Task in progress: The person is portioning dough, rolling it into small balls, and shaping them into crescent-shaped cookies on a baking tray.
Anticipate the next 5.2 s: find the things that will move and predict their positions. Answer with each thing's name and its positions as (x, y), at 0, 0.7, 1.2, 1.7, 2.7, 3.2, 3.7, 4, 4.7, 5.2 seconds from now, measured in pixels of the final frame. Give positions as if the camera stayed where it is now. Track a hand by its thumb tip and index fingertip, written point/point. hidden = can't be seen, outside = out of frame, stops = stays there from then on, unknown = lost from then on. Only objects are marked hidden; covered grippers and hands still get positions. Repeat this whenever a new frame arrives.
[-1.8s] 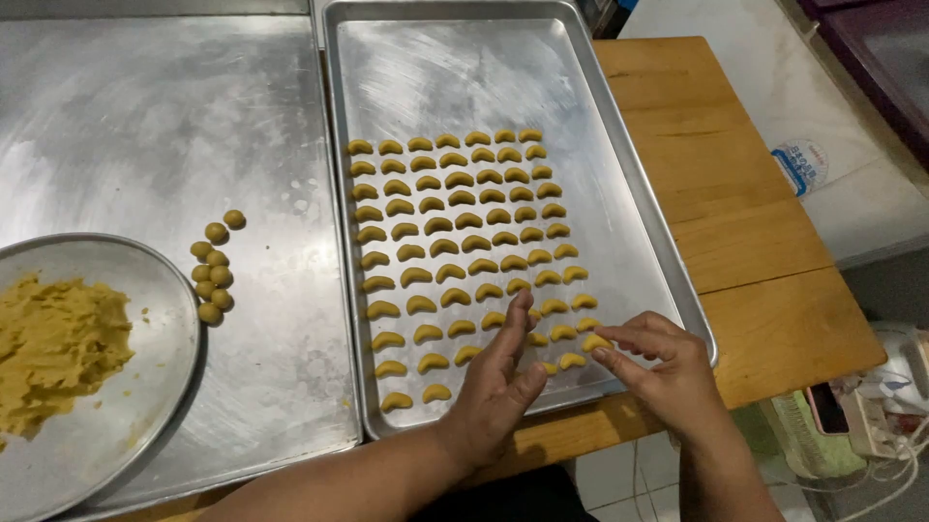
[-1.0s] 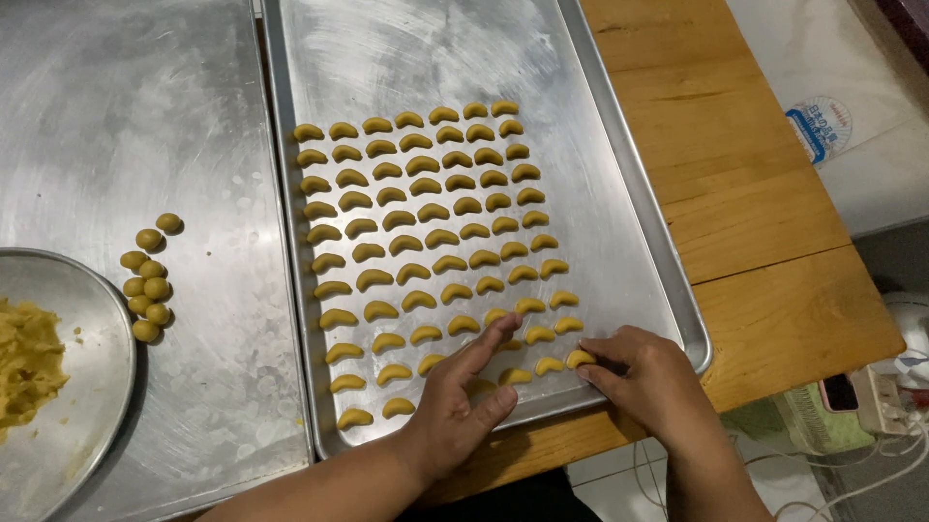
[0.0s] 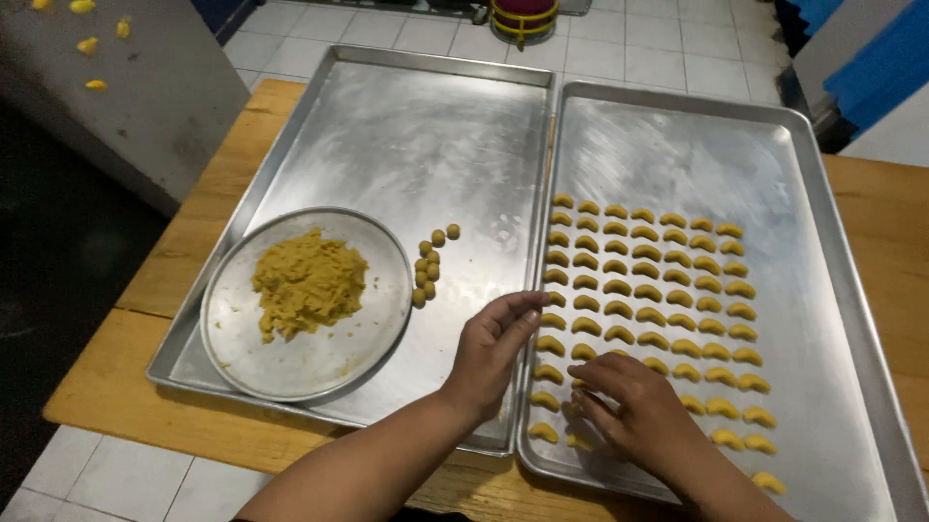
small yellow dough piece: (453, 231) (449, 226) (422, 308) hidden hidden hidden hidden hidden (450, 350) (451, 346)
left hand: (536, 316)/(546, 300) (403, 260)/(413, 245) (394, 256)/(463, 260) (408, 276)/(458, 282) (408, 313)/(498, 284) (436, 312)/(492, 288) (424, 310)/(497, 291) (423, 307)/(521, 281) (419, 292)/(528, 288) (404, 296)/(485, 280)
right hand: (576, 398)/(569, 373) (453, 241)/(448, 211) (427, 326)/(420, 297) (411, 438)/(392, 332) (464, 310)/(508, 269) (411, 445)/(426, 334) (421, 430)/(439, 335) (438, 382)/(484, 284) (465, 336)/(518, 244) (458, 367)/(463, 338)

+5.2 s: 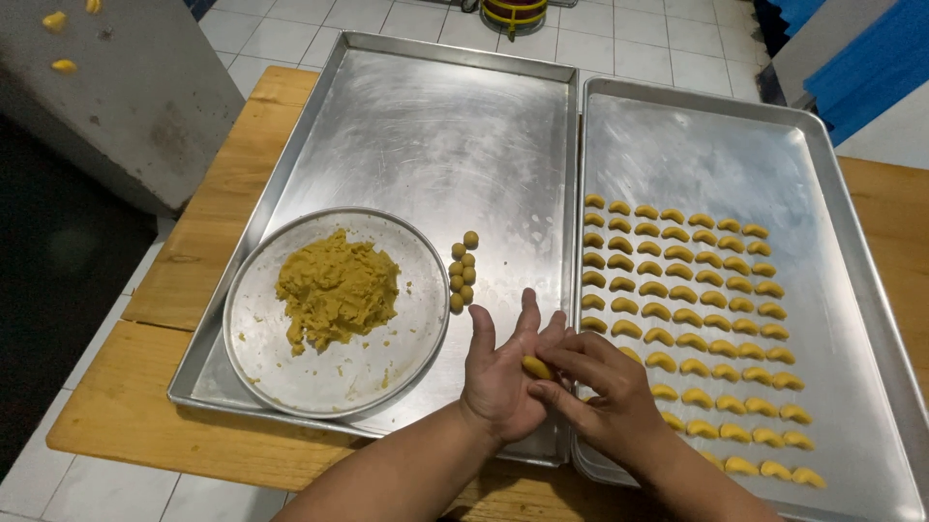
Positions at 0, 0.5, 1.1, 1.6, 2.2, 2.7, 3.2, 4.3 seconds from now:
small yellow dough piece: (536, 367) (567, 378) (744, 366) (810, 244) (795, 233) (799, 237) (789, 237) (789, 237)
small yellow dough piece: (470, 239) (470, 239) (470, 239) (470, 239) (470, 239) (470, 239) (470, 239) (509, 332)
left hand: (464, 309)/(538, 289) (538, 349)/(557, 298) (772, 327)/(752, 301) (787, 287)/(773, 268) (767, 291)/(761, 271) (782, 293)/(770, 273) (592, 290)/(581, 269) (468, 276)/(531, 276)
right hand: (534, 385)/(538, 355) (572, 384)/(570, 368) (744, 371)/(733, 356) (809, 247)/(811, 240) (794, 236)/(791, 230) (810, 241)/(803, 234) (618, 278)/(609, 260) (512, 344)/(501, 317)

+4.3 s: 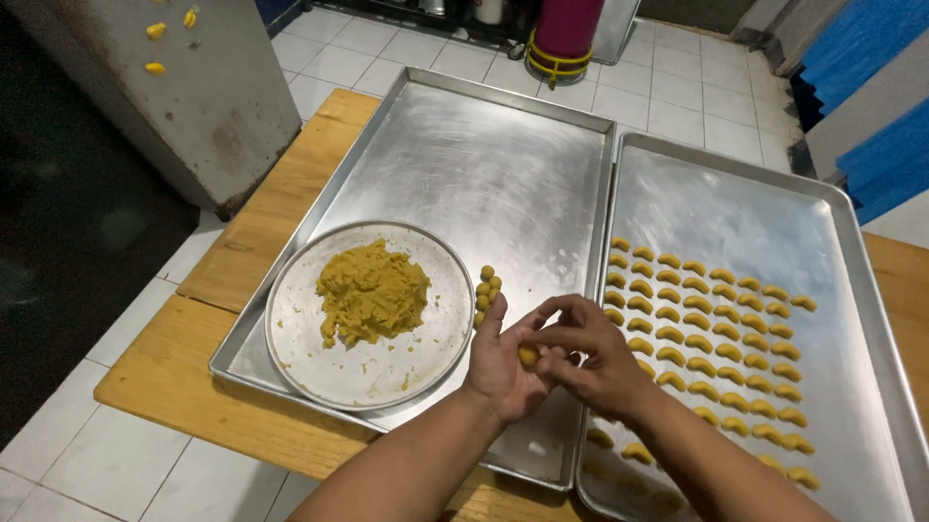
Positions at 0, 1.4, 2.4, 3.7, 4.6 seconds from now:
small yellow dough piece: (528, 354) hidden hidden hidden (585, 384)
left hand: (495, 299)/(553, 306) (557, 346)/(601, 329) (575, 351)/(637, 334) (575, 356)/(622, 336) (526, 319)/(592, 301)
right hand: (531, 364)/(522, 339) (584, 504)/(612, 414) (646, 391)/(693, 310) (653, 376)/(692, 308) (589, 399)/(595, 374)

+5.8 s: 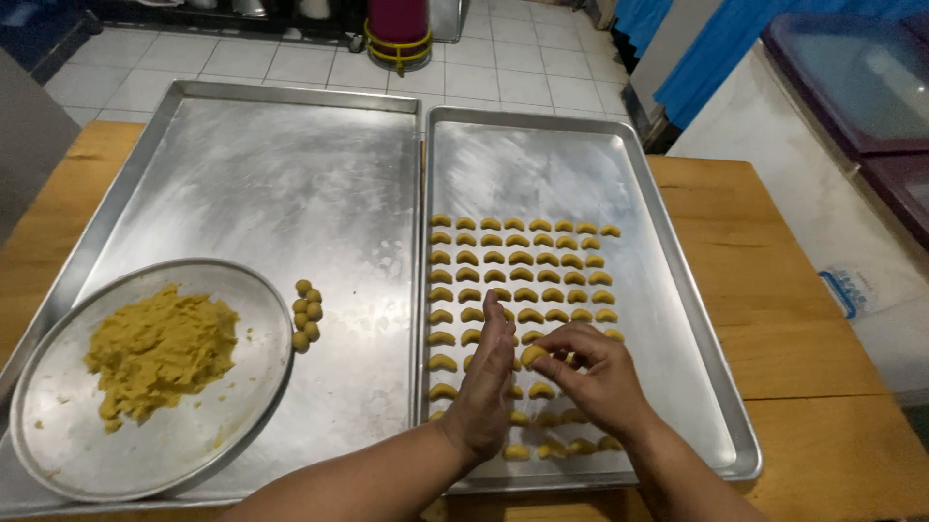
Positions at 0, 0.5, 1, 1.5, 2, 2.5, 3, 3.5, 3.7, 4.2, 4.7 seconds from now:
small yellow dough piece: (531, 354) (633, 249) (615, 244) stops
small yellow dough piece: (300, 341) (300, 341) (300, 341) (300, 341) (300, 341) (319, 332) (339, 322) (360, 312) (331, 361) hidden hidden
left hand: (505, 334)/(493, 296) (588, 357)/(557, 298) (584, 351)/(553, 294) (578, 345)/(569, 311) (548, 320)/(545, 294) (289, 289)/(297, 267) (239, 296)/(251, 277) (282, 302)/(311, 284) (301, 316)/(372, 310) (282, 326)/(336, 322) (263, 349)/(376, 302)
right hand: (534, 362)/(534, 350) (630, 252)/(637, 251) (615, 244)/(619, 241) (628, 249)/(626, 248) (625, 251)/(628, 242) (434, 319)/(428, 298) (305, 352)/(301, 327) (359, 315)/(361, 304) (332, 374)/(327, 342) (282, 491)/(251, 380) (346, 394)/(354, 310)

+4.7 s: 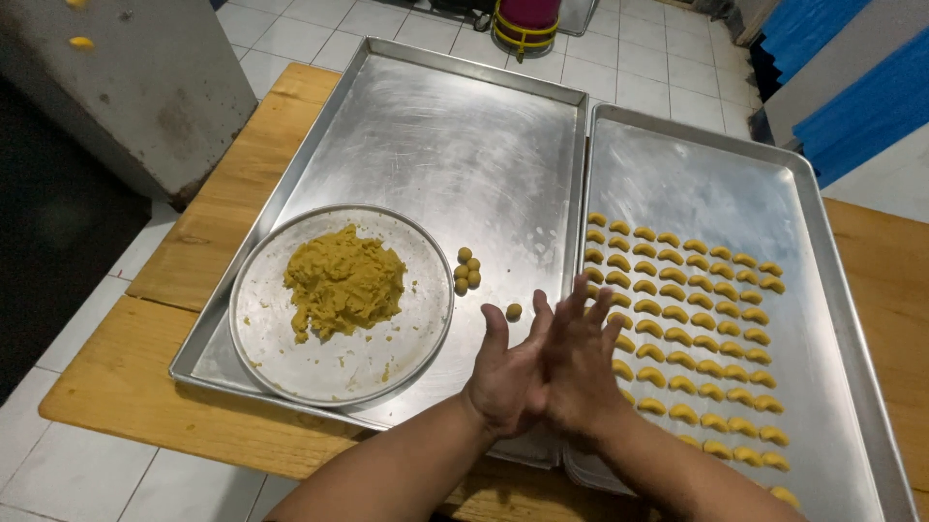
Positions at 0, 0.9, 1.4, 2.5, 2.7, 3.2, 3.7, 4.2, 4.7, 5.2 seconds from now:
small yellow dough piece: hidden hidden hidden (632, 415) (691, 410) (750, 385) (786, 305) (780, 302) stops
left hand: (476, 309)/(562, 288) (500, 330)/(563, 298) (511, 329)/(600, 309) (593, 346)/(612, 309) (706, 352)/(676, 305) (784, 359)/(735, 324) (756, 368)/(721, 327) (750, 383)/(740, 352) (753, 366)/(750, 348) (594, 274)/(591, 257)
right hand: (514, 367)/(549, 291) (565, 365)/(626, 283) (525, 419)/(580, 321) (629, 431)/(631, 407) (682, 418)/(684, 405) (749, 394)/(746, 378) (784, 305)/(787, 302) (780, 302)/(784, 301) (800, 308)/(801, 301) (702, 315)/(699, 302)

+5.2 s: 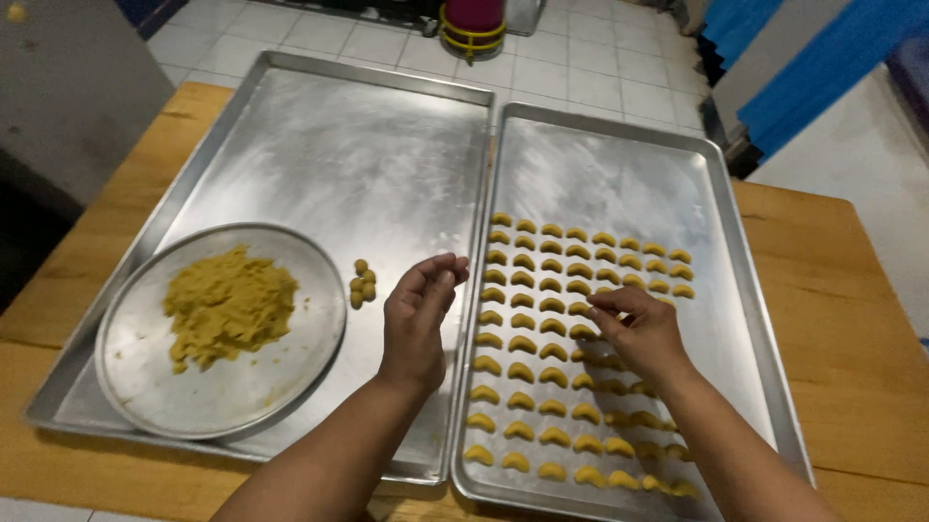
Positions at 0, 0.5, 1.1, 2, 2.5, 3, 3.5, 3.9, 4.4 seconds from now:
left hand: (448, 276)/(452, 258) (380, 249)/(389, 235) (428, 286)/(511, 289) (457, 338)/(531, 322) (449, 321)/(515, 330) (434, 328)/(516, 314) (430, 337)/(507, 307) (431, 342)/(507, 308) (437, 341)/(514, 309)
right hand: (591, 309)/(589, 295) (410, 338)/(404, 322) (498, 370)/(481, 298) (434, 432)/(477, 345) (419, 508)/(445, 386) (452, 436)/(497, 329) (468, 363)/(549, 296) (479, 356)/(554, 290) (468, 379)/(525, 311)

